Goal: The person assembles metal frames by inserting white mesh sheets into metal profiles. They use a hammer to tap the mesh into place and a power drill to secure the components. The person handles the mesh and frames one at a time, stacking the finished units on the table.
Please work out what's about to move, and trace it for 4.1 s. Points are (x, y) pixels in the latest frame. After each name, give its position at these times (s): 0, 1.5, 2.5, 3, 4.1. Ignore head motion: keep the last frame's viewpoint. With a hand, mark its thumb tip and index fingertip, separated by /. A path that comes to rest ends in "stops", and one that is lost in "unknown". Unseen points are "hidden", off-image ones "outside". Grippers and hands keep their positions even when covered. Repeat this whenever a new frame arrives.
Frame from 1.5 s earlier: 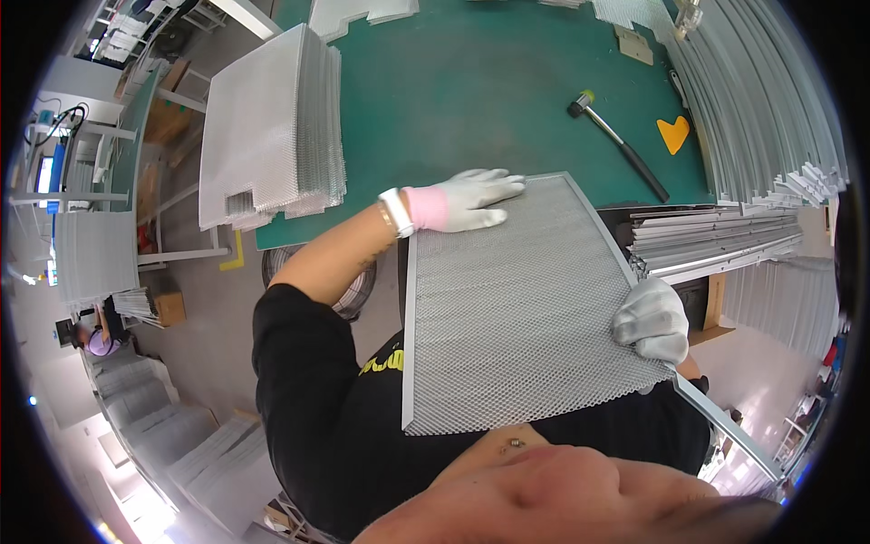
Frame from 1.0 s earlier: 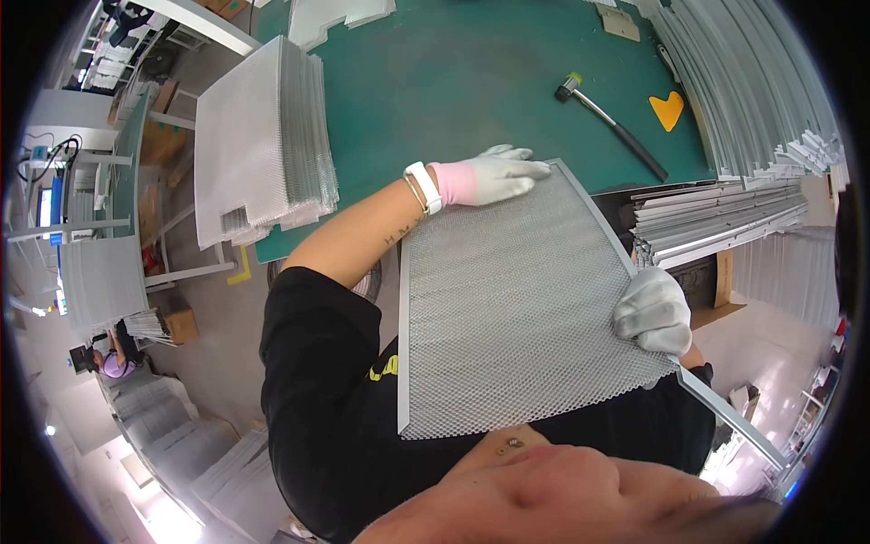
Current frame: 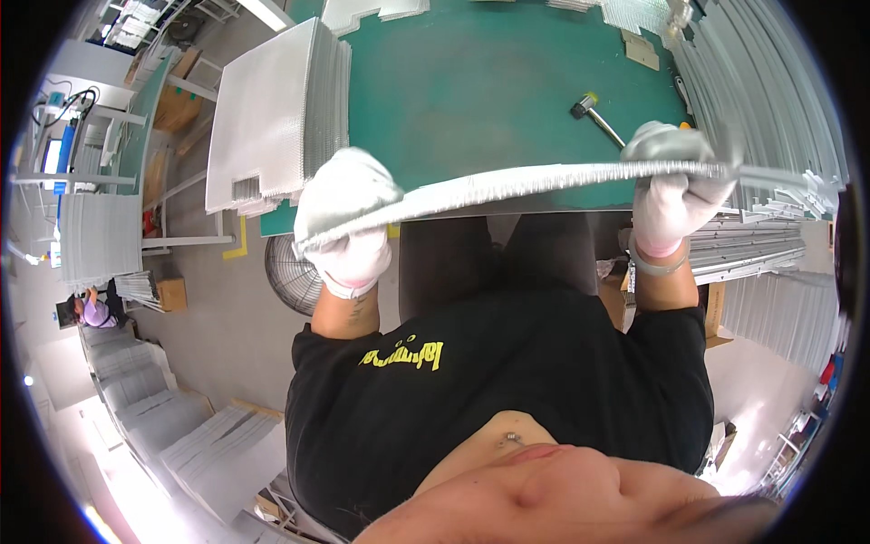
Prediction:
metal-framed mesh filter panel: (514, 188) (466, 126) (452, 135) (447, 131) (459, 132)
left hand: (379, 234)/(374, 198) (362, 82)/(304, 58) (360, 84)/(332, 60) (354, 86)/(318, 58) (343, 85)/(306, 64)
right hand: (670, 176)/(721, 106) (530, 70)/(462, 41) (410, 93)/(345, 61) (401, 83)/(342, 60) (399, 88)/(337, 59)

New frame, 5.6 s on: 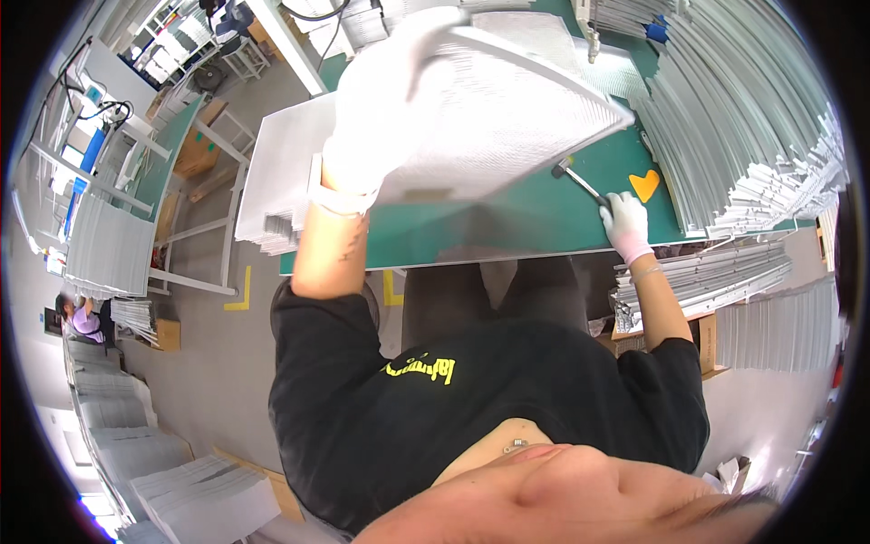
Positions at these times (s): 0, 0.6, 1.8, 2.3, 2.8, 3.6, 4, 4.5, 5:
metal-framed mesh filter panel: (489, 120) (467, 147) (467, 142) (465, 148) (462, 142) (454, 135) (451, 142) (469, 146) (465, 222)
black-handled mallet: (587, 189) (617, 198) (631, 157) (611, 195) stops
power drill on swing arm: outside outside outside outside (605, 38) (598, 42) (595, 68) (652, 51) (636, 61)
left hand: (453, 76)/(460, 32) (566, 138)/(561, 126) (590, 147)/(574, 117) (592, 157)/(579, 161) (592, 134)/(574, 136) (595, 143)/(586, 143) (588, 144)/(584, 131) (590, 160)/(577, 157) (452, 265)/(447, 242)
right hand: (603, 211)/(611, 193) (597, 221)/(580, 222) (636, 202)/(634, 165) outside outside outside outside outside outside

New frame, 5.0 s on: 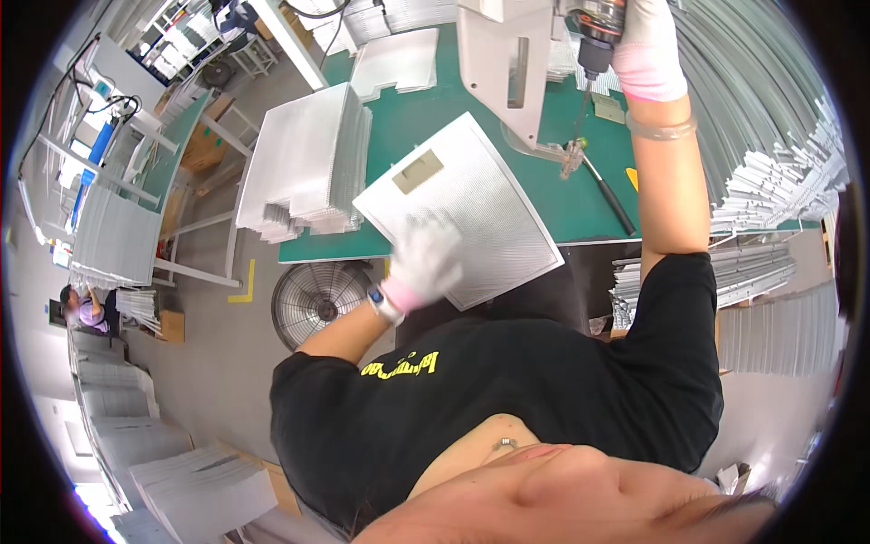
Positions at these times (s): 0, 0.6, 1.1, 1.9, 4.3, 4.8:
metal-framed mesh filter panel: (459, 211) (550, 279) (549, 281) (552, 283) hidden hidden
power drill on swing arm: (593, 30) (584, 113) (580, 120) (575, 121) outside outside
notched mesh sheet: hidden hidden hidden hidden (299, 148) (413, 128)
left hand: (447, 254)/(441, 230) (540, 267)/(534, 243) (523, 263)/(543, 237) (543, 274)/(547, 245) (314, 182)/(288, 181) (337, 226)/(317, 180)
right hand: outside (620, 32)/(586, 49) (620, 40)/(568, 14) (608, 36)/(547, 11) unknown

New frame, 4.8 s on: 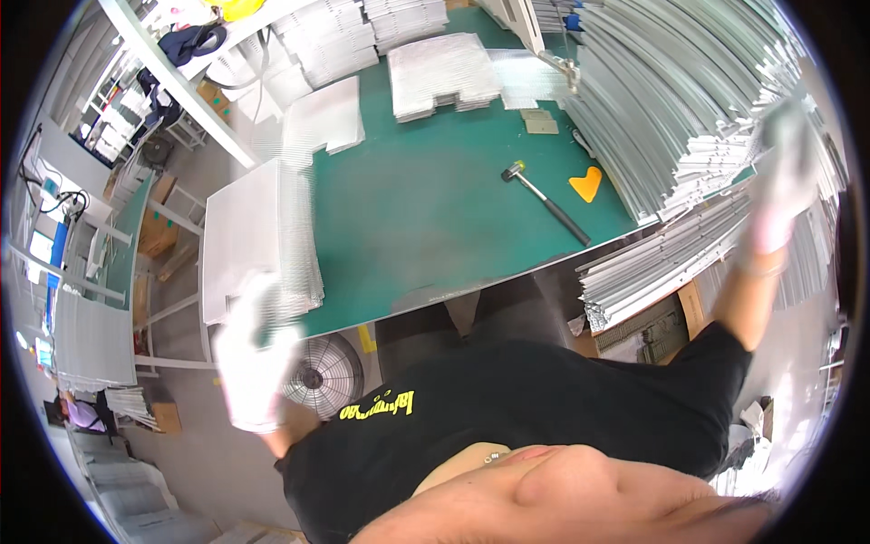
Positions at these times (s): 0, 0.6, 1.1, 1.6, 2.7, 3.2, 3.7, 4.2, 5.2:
notched mesh sheet: (347, 218) (415, 227) (411, 227) (411, 227) (411, 227) (411, 227) (411, 227) (411, 227) hidden
notched mesh sheet: hidden (318, 121) (318, 121) (329, 129) (327, 105) (329, 122) (337, 118) (372, 111) (415, 225)
left hand: (299, 324)/(268, 281) (401, 263)/(376, 233) (409, 264)/(384, 234) (411, 258)/(387, 230) (412, 260)/(390, 231) (406, 263)/(387, 234) (334, 164)/(319, 172) (291, 140)/(290, 128) (389, 259)/(364, 232)

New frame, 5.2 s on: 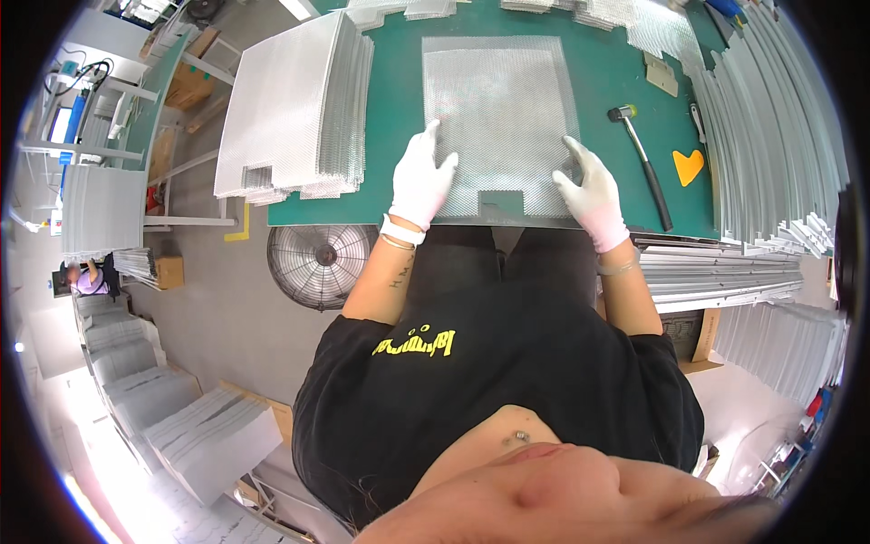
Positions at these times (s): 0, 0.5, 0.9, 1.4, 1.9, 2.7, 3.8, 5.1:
notched mesh sheet: hidden hidden outside outside outside outside (502, 124) (498, 127)
left hand: (454, 157)/(433, 118) (453, 159)/(435, 126) (453, 163)/(433, 129) (453, 166)/(449, 129) (467, 134)/(449, 91) (487, 113)/(481, 80) (454, 184)/(430, 147) (458, 169)/(452, 144)
right hand: (559, 173)/(567, 138) (548, 178)/(560, 145) (550, 182)/(559, 149) (618, 15)/(629, 18) outside outside (565, 180)/(572, 148) outside

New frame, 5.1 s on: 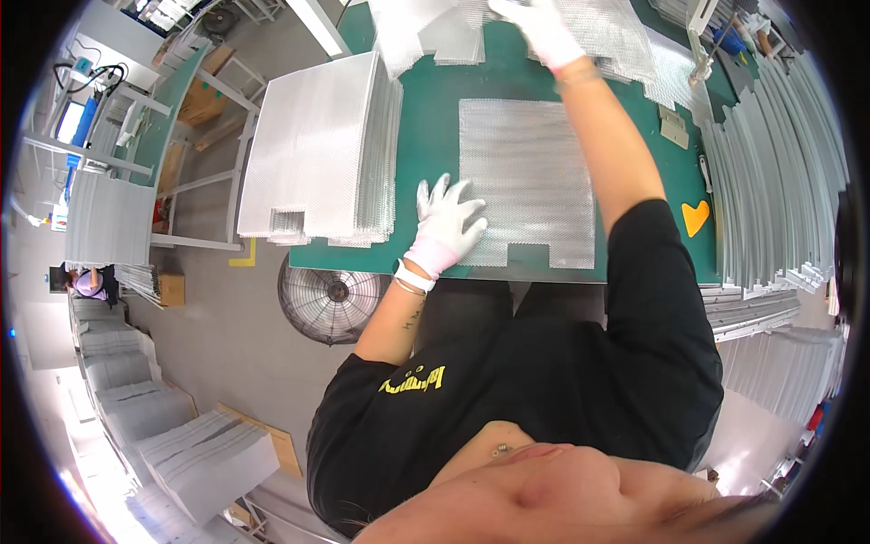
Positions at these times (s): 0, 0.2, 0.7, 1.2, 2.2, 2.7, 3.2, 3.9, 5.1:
notched mesh sheet: (435, 24) (492, 89) (526, 179) (525, 180) (532, 180) (532, 180) (532, 180) hidden hidden
notched mesh sheet: (676, 71) (676, 71) (676, 71) (676, 71) (676, 71) (706, 65) (692, 60) (547, 139) (525, 181)
left hand: (484, 222)/(478, 196) (431, 195)/(418, 160) (469, 225)/(464, 195) (472, 224)/(468, 196) (459, 219)/(445, 179) (509, 215)/(506, 176) (564, 190)/(568, 162) (484, 204)/(469, 167) (484, 223)/(476, 171)
right hand: (501, 3)/outside (580, 125)/(617, 63) (583, 253)/(591, 227) (573, 251)/(581, 228) (682, 44)/(709, 71) (685, 58)/(719, 68) (719, 45)/(736, 62) (606, 219)/(639, 171) (648, 159)/(643, 141)

